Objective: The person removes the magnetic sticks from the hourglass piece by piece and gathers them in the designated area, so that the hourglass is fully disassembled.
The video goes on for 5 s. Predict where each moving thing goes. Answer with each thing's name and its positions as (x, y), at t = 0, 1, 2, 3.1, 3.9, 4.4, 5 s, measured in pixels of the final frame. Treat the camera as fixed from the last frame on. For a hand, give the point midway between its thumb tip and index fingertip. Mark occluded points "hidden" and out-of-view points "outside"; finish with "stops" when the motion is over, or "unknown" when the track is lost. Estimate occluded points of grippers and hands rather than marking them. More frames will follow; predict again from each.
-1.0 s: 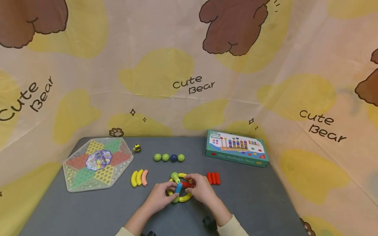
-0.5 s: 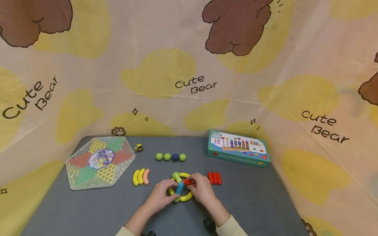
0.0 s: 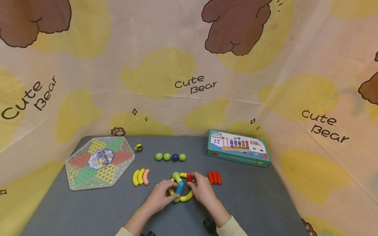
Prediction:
red straight magnetic stick: (189, 177) (210, 168) (224, 175) stops
light green straight magnetic stick: (178, 179) (180, 179) (186, 182) (188, 184) (188, 184) (188, 185) (190, 180)
red magnetic ball: (194, 182) (193, 193) (190, 201) (187, 204) (185, 205) stops
green magnetic ball: (176, 176) (181, 175) (189, 179) (192, 182) (194, 184) stops
green magnetic ball: (177, 199) (171, 194) (170, 190) (172, 187) stops
yellow curved magnetic stick: (184, 175) (190, 180) (195, 190) (195, 194) (195, 197) (193, 200) (193, 201)
yellow curved magnetic stick: (171, 189) (174, 181) (178, 181) (181, 180) stops
yellow curved magnetic stick: (187, 197) (183, 200) (178, 203) (176, 201) stops
right hand: (186, 181) (207, 169) (222, 178) (219, 173) (195, 179) (183, 187) (186, 184)

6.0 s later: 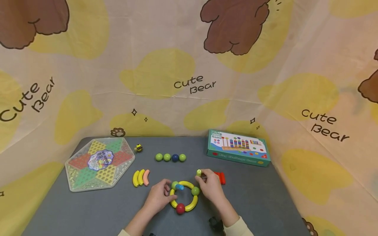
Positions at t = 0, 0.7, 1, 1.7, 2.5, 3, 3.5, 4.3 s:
light green straight magnetic stick: (199, 173) (220, 174) (227, 174) (226, 177) stops
red magnetic ball: (180, 208) (175, 207) (173, 206) (170, 205) (171, 200) (170, 194) stops
green magnetic ball: (196, 191) (194, 195) (194, 196) (192, 201) (192, 203) (187, 207) stops
green magnetic ball: (175, 185) (177, 183) (177, 183) (180, 183) (183, 182) (189, 184) (191, 186) hidden
yellow curved magnetic stick: (193, 205) (187, 208) (186, 208) (182, 210) (180, 209) (176, 208) stops
yellow curved magnetic stick: (187, 184) (188, 186) (188, 186) (190, 189) (191, 190) (193, 196) (194, 201) (193, 203)
yellow curved magnetic stick: (172, 199) (171, 194) (170, 193) (171, 190) (172, 189) (176, 185) stops
right hand: (194, 176) (218, 173) (225, 173) (226, 177) (215, 172) (199, 179) (184, 188) (181, 187)

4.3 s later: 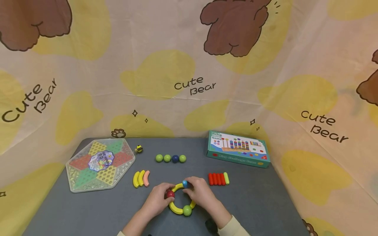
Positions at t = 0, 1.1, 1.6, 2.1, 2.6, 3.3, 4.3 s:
blue straight magnetic stick: (185, 184) (232, 173) (230, 176) stops
red magnetic ball: (171, 195) (176, 188) (180, 186) stops
yellow curved magnetic stick: (175, 208) (172, 201) (175, 197) (177, 196) (177, 196) (174, 195) (172, 193)
yellow curved magnetic stick: (177, 187) (187, 186) (191, 186) (192, 184) (192, 186) (190, 184) (189, 184)
left hand: (173, 194) (171, 193) (174, 195) (176, 205) (176, 205) (175, 196) (174, 195)
right hand: (181, 188) (230, 176) (230, 176) (185, 200) (179, 212) (182, 187) (178, 185)

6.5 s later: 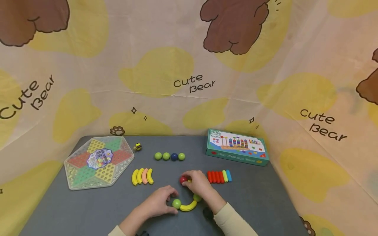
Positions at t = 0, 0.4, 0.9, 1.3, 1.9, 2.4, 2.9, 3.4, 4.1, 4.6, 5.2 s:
red magnetic ball: (183, 180) (188, 179) (191, 180) (192, 179) (192, 164) (192, 157) (190, 157) stops
green magnetic ball: (177, 204) (174, 191) (173, 183) (172, 181) (174, 176) (177, 176) (178, 178) (180, 178) (179, 178) (179, 178) (184, 171)
green magnetic ball: (197, 197) (192, 202) (183, 203) (183, 203) (177, 201) (172, 199) (173, 199) stops
yellow curved magnetic stick: (188, 207) (180, 202) (176, 200) (173, 192) (168, 181) (169, 185) (171, 185) stops
yellow curved magnetic stick: (190, 181) (196, 194) (191, 196) (190, 195) (184, 198) (181, 201) (185, 202) stops
left hand: (176, 205) (172, 192) (183, 200) (185, 204) (177, 201) (170, 185) (171, 186) stops
right hand: (179, 181) (184, 181) (184, 183) (185, 181) (188, 165) (188, 157) (187, 157) (187, 156) (176, 173) (174, 181) (179, 171)

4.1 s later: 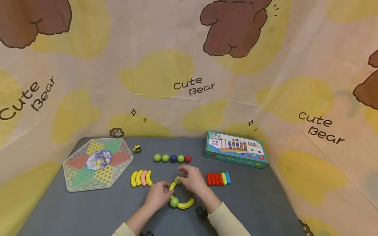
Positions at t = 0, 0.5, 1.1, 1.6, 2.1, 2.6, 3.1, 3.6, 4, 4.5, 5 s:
green magnetic ball: (178, 180) (178, 180) (183, 173) (193, 160) (195, 158) (195, 159) stops
right hand: (175, 175) (173, 183) (178, 172) (189, 161) (192, 157) (192, 159) (191, 161) (177, 186) (169, 200) (170, 205) (173, 208)

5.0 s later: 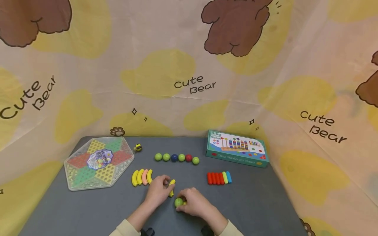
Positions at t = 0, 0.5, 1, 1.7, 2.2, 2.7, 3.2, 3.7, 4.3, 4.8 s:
green magnetic ball: (179, 203) (179, 203) (179, 203) (179, 202) (182, 194) (188, 187) (185, 183) (188, 185) (191, 182) (192, 182)
yellow curved magnetic stick: (171, 187) (171, 189) (163, 179) (155, 176) stops
yellow curved magnetic stick: (185, 203) (186, 203) (186, 203) (185, 203) (182, 198) (179, 193) (179, 195) (181, 195) (181, 198) (173, 183)
left hand: (171, 184) (173, 192) (165, 181) (157, 176) (162, 176) (174, 195) (179, 196) (183, 199) (184, 201) (174, 185)
right hand: (174, 207) (175, 207) (174, 207) (174, 206) (176, 196) (185, 186) (181, 185) (182, 186) (187, 183) (187, 184)

